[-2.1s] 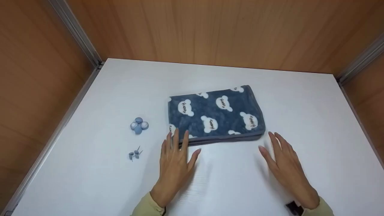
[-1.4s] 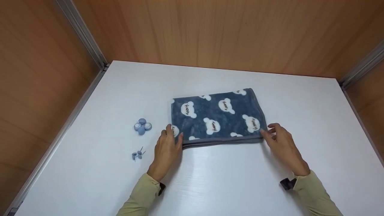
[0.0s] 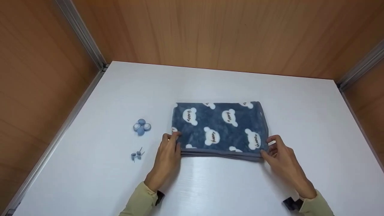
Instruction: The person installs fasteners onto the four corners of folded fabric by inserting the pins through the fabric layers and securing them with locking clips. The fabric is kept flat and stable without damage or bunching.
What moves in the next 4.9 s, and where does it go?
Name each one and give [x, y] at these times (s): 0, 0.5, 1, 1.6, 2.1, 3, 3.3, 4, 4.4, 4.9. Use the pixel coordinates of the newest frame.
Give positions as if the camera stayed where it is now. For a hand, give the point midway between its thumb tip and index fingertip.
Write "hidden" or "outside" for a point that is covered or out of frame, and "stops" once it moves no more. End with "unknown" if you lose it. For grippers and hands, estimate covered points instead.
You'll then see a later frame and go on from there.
blue-headed fastener pin: [139, 152] [139, 152] [139, 152] [139, 152] [139, 152] [140, 146] [141, 147] [143, 147] [150, 145] [169, 145]
left hand: [177, 139] [177, 140] [178, 140] [177, 142] [171, 136] [146, 141] [146, 142] [149, 140] [158, 138] [178, 137]

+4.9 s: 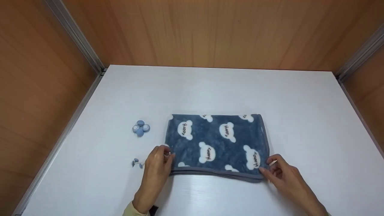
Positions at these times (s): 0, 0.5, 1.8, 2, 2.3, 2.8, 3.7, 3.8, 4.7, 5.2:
blue-headed fastener pin: [169, 152] hidden [235, 168] [243, 171] hidden hidden hidden hidden hidden hidden
left hand: [170, 154] [188, 155] [238, 169] [244, 173] [251, 174] [255, 169] [246, 158] [246, 159] [251, 164] [252, 166]

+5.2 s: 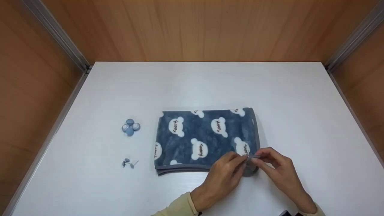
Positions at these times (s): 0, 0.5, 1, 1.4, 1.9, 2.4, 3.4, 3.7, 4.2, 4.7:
round blue locking clip: [130, 132] [130, 132] [130, 132] [130, 132] hidden hidden [133, 131] [133, 131] [135, 134] [142, 127]
left hand: [244, 161] [224, 157] [193, 142] [172, 132] [148, 122] [135, 123] [129, 132] [130, 133] [131, 133] [141, 127]

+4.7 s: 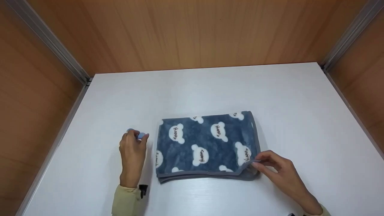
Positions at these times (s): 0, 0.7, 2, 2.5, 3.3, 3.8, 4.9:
round blue locking clip: [142, 136] [165, 132] [212, 147] [227, 153] [241, 159] [242, 158] [243, 155]
left hand: [141, 136] [163, 128] [213, 146] [228, 153] [242, 158] [243, 159] [236, 160]

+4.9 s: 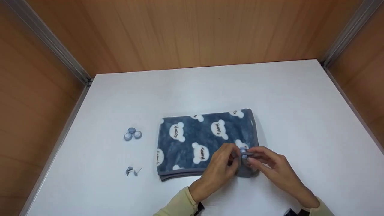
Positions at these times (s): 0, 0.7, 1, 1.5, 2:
blue-headed fastener pin: [245, 157] [232, 133] [225, 124] [212, 119] [206, 119]
round blue locking clip: [243, 151] [229, 129] [223, 121] [210, 117] hidden
left hand: [236, 157] [227, 142] [219, 135] [211, 134] [206, 140]
right hand: [246, 156] [233, 134] [226, 125] [211, 118] [207, 120]

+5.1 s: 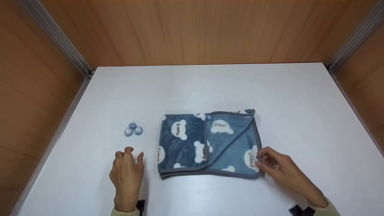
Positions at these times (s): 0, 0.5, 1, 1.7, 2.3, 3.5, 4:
blue-headed fastener pin: hidden hidden hidden [136, 159] [138, 152] [178, 144] hidden
left hand: [134, 152] [135, 164] [129, 166] [131, 161] [137, 149] [178, 143] [201, 148]

